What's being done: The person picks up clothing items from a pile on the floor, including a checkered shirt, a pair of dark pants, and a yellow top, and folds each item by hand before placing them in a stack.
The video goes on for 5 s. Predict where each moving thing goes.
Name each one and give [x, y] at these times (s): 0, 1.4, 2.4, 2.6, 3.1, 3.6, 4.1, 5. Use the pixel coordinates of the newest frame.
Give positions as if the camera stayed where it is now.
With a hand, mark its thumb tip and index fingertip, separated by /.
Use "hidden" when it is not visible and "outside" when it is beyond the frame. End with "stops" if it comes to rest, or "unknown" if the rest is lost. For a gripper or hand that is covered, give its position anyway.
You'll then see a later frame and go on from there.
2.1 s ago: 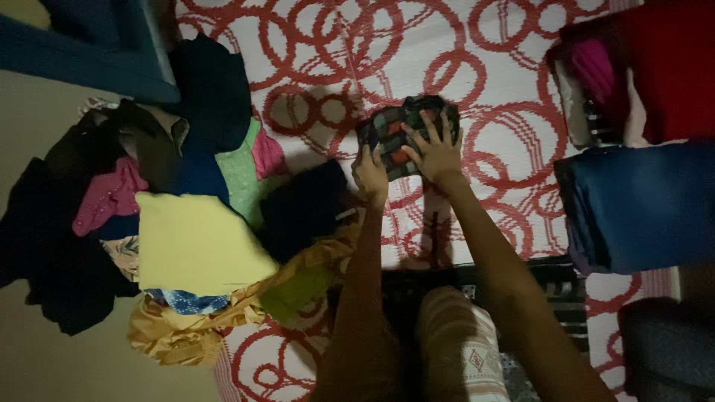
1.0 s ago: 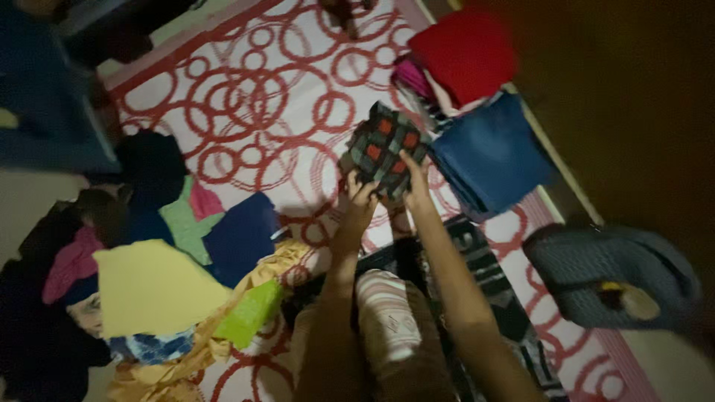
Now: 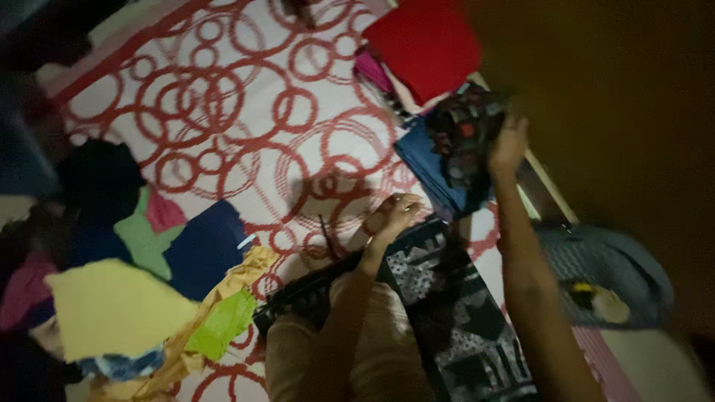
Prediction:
dark checkered shirt: [467, 136] [493, 131] stops
navy blue pants: [204, 248] [219, 236] outside outside outside hidden hidden outside
left hand: [424, 203]/[424, 198] [229, 243]/[220, 243] outside outside outside outside unknown
right hand: [498, 133]/[509, 108] [270, 253]/[271, 247] outside outside outside unknown

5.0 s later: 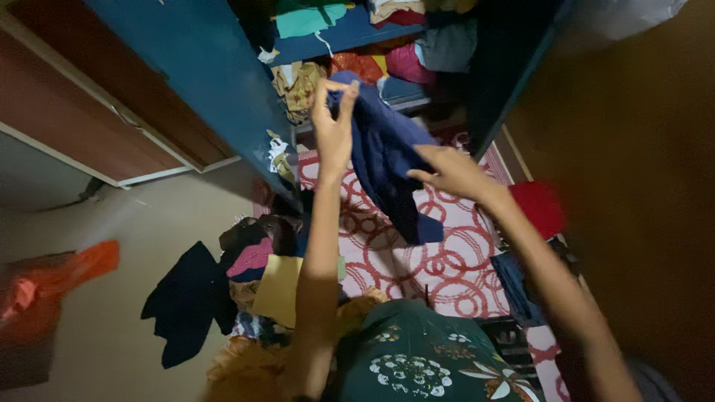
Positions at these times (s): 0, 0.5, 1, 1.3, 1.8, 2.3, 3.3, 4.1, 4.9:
navy blue pants: [385, 156] [396, 144] [403, 131] [400, 156] [379, 173] [397, 160] [392, 143] [390, 147] [407, 156]
left hand: [357, 84]/[350, 94] [368, 127]/[350, 113] [345, 90]/[337, 91] [338, 109]/[332, 114] [370, 117]/[370, 115] [339, 131]/[323, 103] [356, 109]/[344, 96] [390, 118]/[378, 80] [388, 132]/[372, 102]
right hand: [408, 173]/[409, 147] [474, 96]/[481, 87] [455, 127]/[467, 112] [474, 112]/[487, 104] [395, 174]/[398, 141] [453, 121]/[449, 108] [431, 92]/[446, 91] [405, 103]/[399, 95] [368, 84]/[388, 63]

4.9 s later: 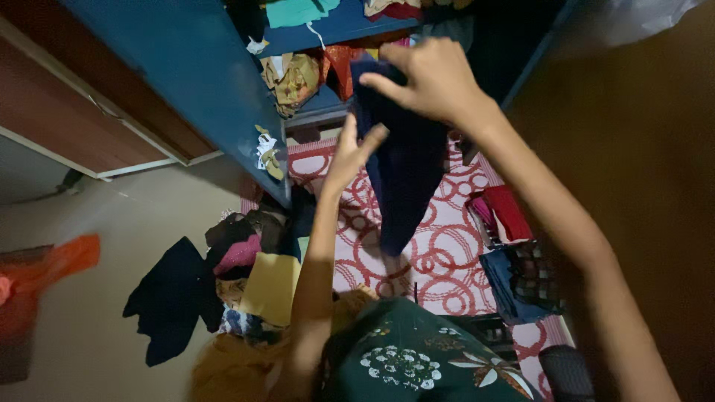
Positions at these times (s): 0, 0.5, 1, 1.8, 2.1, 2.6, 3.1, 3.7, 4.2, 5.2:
navy blue pants: [404, 156] [417, 98] [419, 127] [419, 184] [414, 158] [416, 151] [408, 133] [401, 142] [398, 160] [362, 120]
left hand: [385, 131]/[368, 100] [408, 155]/[402, 141] [418, 182]/[417, 168] [370, 157]/[395, 141] [359, 123]/[389, 111] [368, 114]/[390, 105] [381, 120]/[383, 96] [374, 122]/[379, 116] [373, 135]/[377, 129] [349, 158]/[376, 153]
right hand: [365, 82]/[386, 61] [391, 47]/[419, 31] [410, 37]/[448, 20] [390, 160]/[397, 175] [385, 169]/[384, 181] [385, 178]/[381, 182] [425, 142]/[419, 134] [436, 130]/[428, 132] [412, 147]/[409, 135] [372, 80]/[371, 48]

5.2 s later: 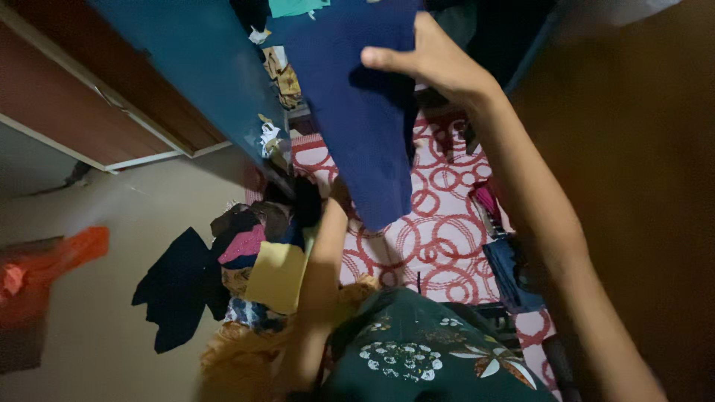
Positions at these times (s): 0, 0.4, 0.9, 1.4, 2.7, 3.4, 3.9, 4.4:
navy blue pants: [363, 106] [380, 117] [385, 122] [380, 138] [403, 158] [454, 177] [500, 202] [526, 203]
left hand: [350, 146]/[378, 141] [357, 153]/[392, 146] [352, 157]/[390, 149] [340, 150]/[379, 136] [361, 150]/[396, 140] [439, 155]/[450, 154] [499, 183]/[491, 176] [516, 218]/[509, 200]
right hand: [371, 63]/[370, 30] [386, 43]/[390, 13] [386, 57]/[393, 22] [394, 117]/[385, 98] [406, 139]/[417, 104] [480, 171]/[491, 157] [548, 210]/[553, 204] [561, 216]/[573, 199]

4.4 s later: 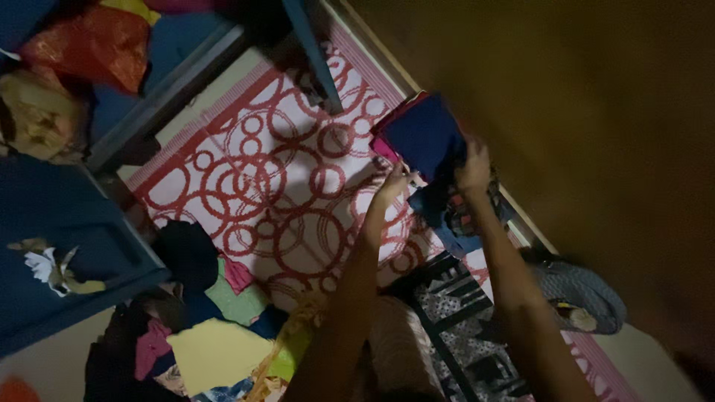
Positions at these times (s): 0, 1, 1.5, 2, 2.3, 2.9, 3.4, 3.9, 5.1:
navy blue pants: [425, 136] [417, 123] stops
pale yellow top: [218, 355] [218, 355] [218, 355] [218, 355] [207, 330] [199, 319] [138, 236] [137, 352] [128, 347]
left hand: [415, 177]/[401, 154] [258, 301]/[237, 297] [229, 377]/[210, 385] [186, 355]/[152, 375] [193, 352]/[170, 366] [171, 378]/[169, 355] [169, 336]/[156, 323] [177, 352]/[162, 325] outside
right hand: [458, 163]/[465, 136] [283, 266]/[258, 260] [216, 322]/[196, 327] [218, 337]/[201, 343] [239, 334]/[222, 330] [204, 358]/[192, 336] [134, 303]/[118, 278] [90, 372]/[41, 372] [127, 381]/[132, 350]

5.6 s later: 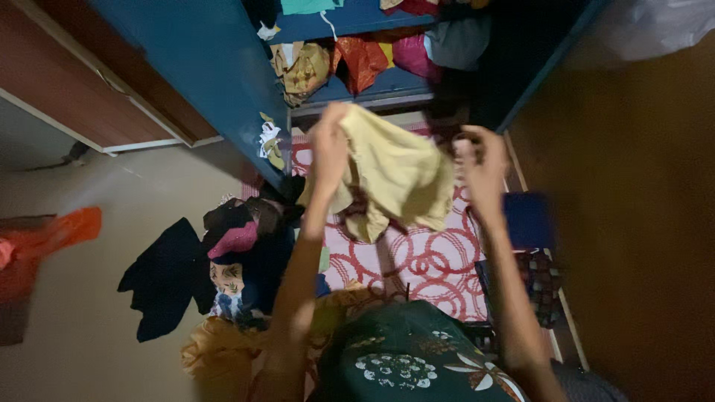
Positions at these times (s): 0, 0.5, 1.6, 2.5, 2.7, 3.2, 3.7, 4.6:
pale yellow top: [393, 173] [374, 180] [402, 190] [387, 195] [376, 204] [400, 188] [412, 164] [407, 159]
left hand: [335, 127]/[346, 111] [325, 111]/[331, 111] [406, 196]/[411, 185] [377, 185]/[392, 185] [354, 191]/[369, 193] [316, 160]/[332, 161] [359, 162]/[343, 140] [299, 116]/[311, 120]
right hand: [458, 142]/[469, 126] [429, 155]/[432, 140] [320, 137]/[290, 123] [426, 172]/[413, 169] [426, 172]/[415, 166] [484, 120]/[473, 134] [479, 97]/[466, 110] [505, 92]/[498, 108]

